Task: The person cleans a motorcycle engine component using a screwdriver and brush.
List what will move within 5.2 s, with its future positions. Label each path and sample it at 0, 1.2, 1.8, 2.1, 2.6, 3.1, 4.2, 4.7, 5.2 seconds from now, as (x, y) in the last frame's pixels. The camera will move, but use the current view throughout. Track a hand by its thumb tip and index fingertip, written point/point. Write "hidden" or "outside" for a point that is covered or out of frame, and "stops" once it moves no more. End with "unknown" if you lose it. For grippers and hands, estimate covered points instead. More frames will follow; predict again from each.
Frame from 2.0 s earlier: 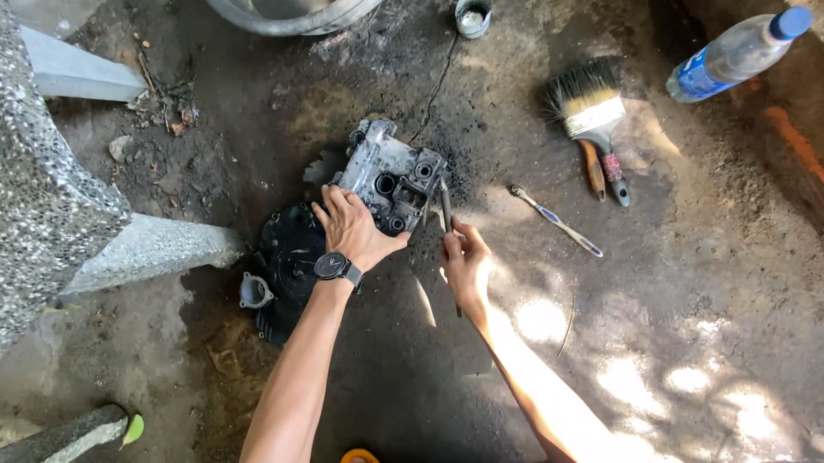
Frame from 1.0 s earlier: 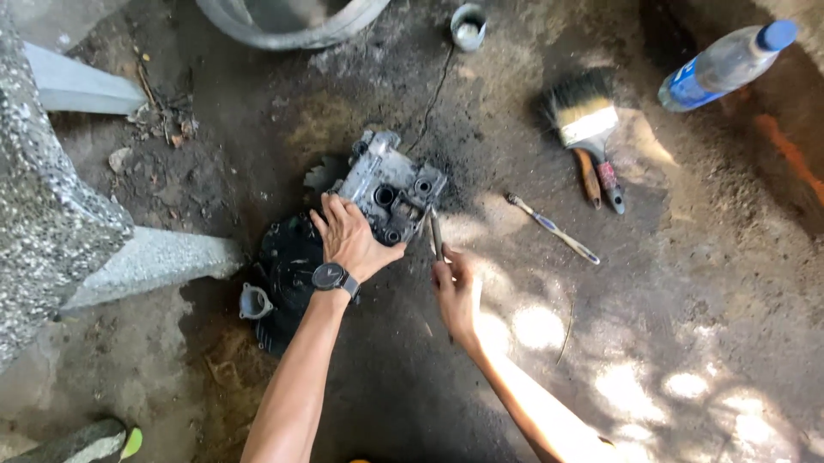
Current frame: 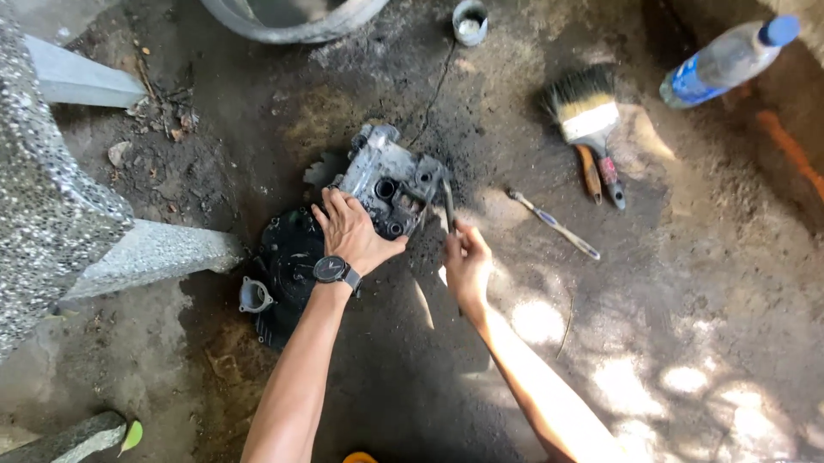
thin metal cleaning brush: (451, 221) (485, 233) (458, 236) (502, 245) (447, 265) (391, 284) (437, 291) (406, 285) (419, 272)
gray metal engine cover: (393, 180) (326, 259) (326, 259) (326, 259) (326, 259) (326, 259) (318, 239) (298, 236) (282, 238)
left hand: (403, 240)/(342, 193) (406, 299)/(373, 234) (404, 324)/(396, 295) (396, 323)/(380, 285) (316, 261)/(295, 223) unknown
right hand: (450, 237)/(451, 222) (489, 262)/(491, 238) (474, 256)/(476, 236) (511, 276)/(514, 265) (691, 298)/(675, 291) (652, 297)/(625, 287) (447, 317)/(448, 299) (423, 303)/(419, 284) (419, 279)/(414, 264)

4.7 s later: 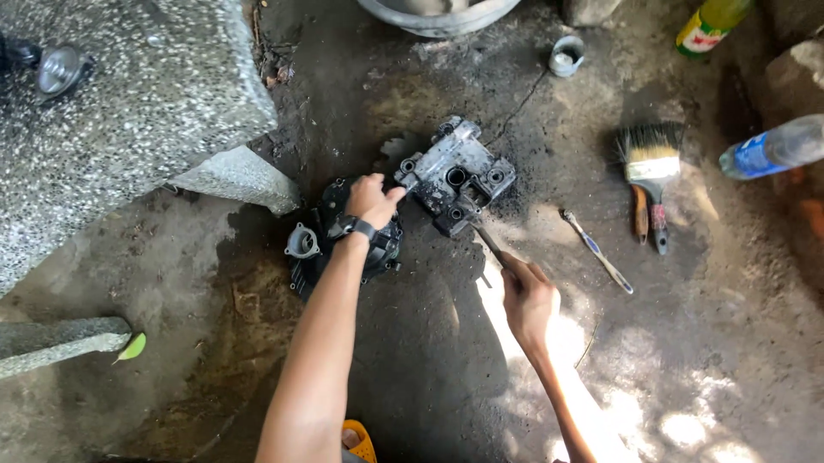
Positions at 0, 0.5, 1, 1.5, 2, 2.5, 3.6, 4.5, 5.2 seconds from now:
thin metal cleaning brush: (497, 252) (505, 246) (486, 229) (491, 240) (467, 218) (483, 235) (470, 225) (479, 221) (484, 218)
gray metal engine cover: (456, 175) (438, 174) (437, 176) (435, 174) stops
left hand: (399, 189)/(381, 177) (411, 188)/(393, 180) stops
right hand: (509, 270)/(509, 254) (505, 251)/(500, 240) (496, 248)/(488, 231) (497, 254)/(490, 239) (473, 227)/(468, 217) (480, 237)/(473, 225) (473, 233)/(458, 219) (481, 236)/(469, 221) (485, 228)/(478, 215)

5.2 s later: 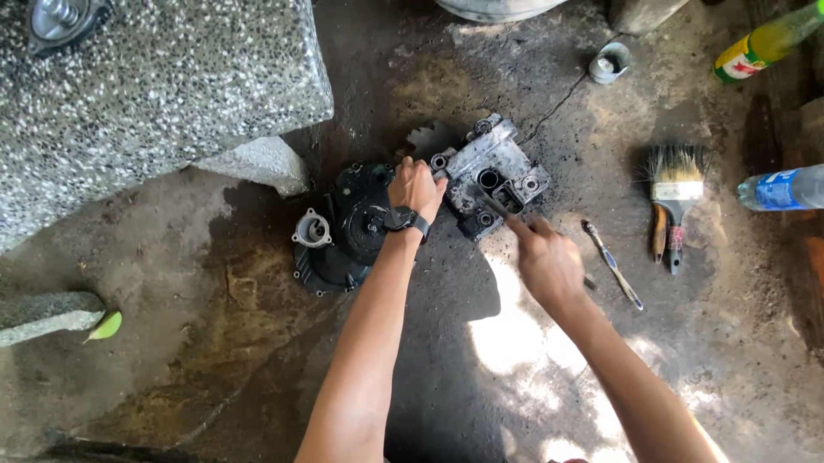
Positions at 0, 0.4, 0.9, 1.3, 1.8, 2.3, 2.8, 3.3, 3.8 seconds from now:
thin metal cleaning brush: (519, 224) (521, 260) (522, 255) (527, 262) (531, 256) (540, 256) (535, 259) (533, 252) (537, 248)
right hand: (520, 235)/(512, 219) (522, 266)/(517, 248) (525, 266)/(516, 252) (525, 271)/(518, 257) (535, 265)/(521, 251) (541, 268)/(530, 254) (534, 268)/(525, 256) (537, 262)/(522, 251) (536, 257)/(522, 244)

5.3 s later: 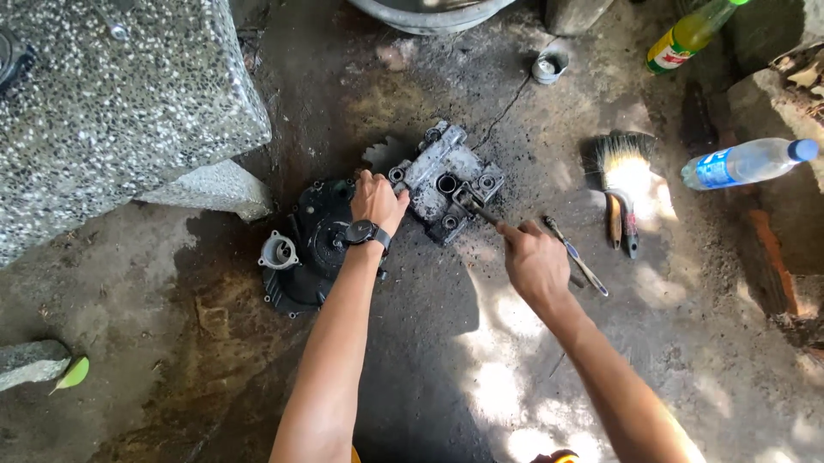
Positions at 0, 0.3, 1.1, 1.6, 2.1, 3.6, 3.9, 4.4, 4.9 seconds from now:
thin metal cleaning brush: (503, 228) (499, 224) (512, 216) (508, 224) (505, 212) (485, 218) (488, 208) (494, 210) (468, 230)
right hand: (505, 234)/(496, 225) (512, 231)/(493, 223) (511, 225)/(504, 216) (511, 235)/(506, 226) (508, 221)/(500, 208) (486, 216)/(469, 214) (499, 209)/(485, 207) (485, 208)/(483, 204) (462, 226)/(455, 215)

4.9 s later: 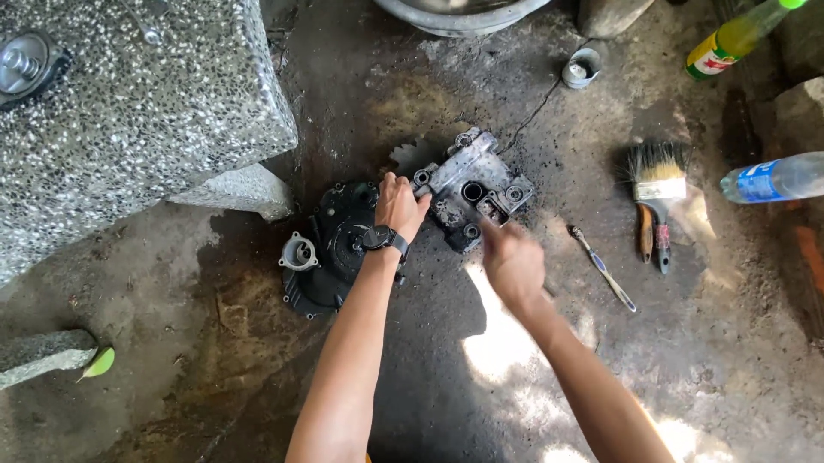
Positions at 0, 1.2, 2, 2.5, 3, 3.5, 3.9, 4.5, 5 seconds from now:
thin metal cleaning brush: (494, 234) (515, 261) (492, 279) (495, 287) (499, 264) (495, 287) (498, 261) (496, 263) (500, 269)
left hand: (428, 196)/(406, 187) (428, 194)/(406, 186) (431, 202)/(403, 194) (452, 237)/(461, 175) (454, 227)/(466, 196) stops
right hand: (488, 230)/(481, 218) (511, 265)/(508, 251) (495, 300)/(499, 290) (497, 304)/(496, 293) (501, 283)/(494, 284) (500, 289)/(494, 285) (499, 283)/(493, 278) (497, 282)/(494, 271) (500, 287)/(500, 279)

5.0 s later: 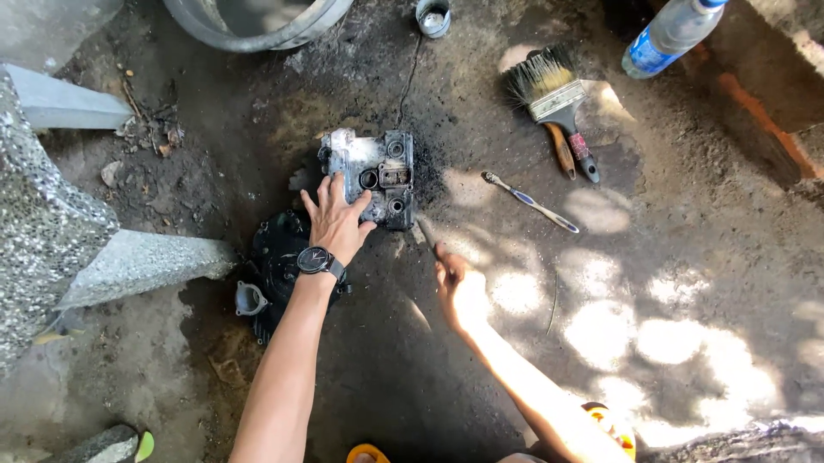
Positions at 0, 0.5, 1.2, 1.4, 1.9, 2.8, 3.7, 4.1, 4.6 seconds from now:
thin metal cleaning brush: (434, 248) (431, 255) (439, 244) (425, 246) (430, 248) (421, 239) (427, 244) (421, 237) (445, 233)
right hand: (439, 266)/(438, 257) (437, 270)/(436, 256) (439, 257)/(438, 247) (430, 258)/(431, 245) (432, 262)/(432, 255) (424, 253)/(431, 243) (422, 257)/(424, 245) (428, 257)/(429, 247) (451, 248)/(447, 241)

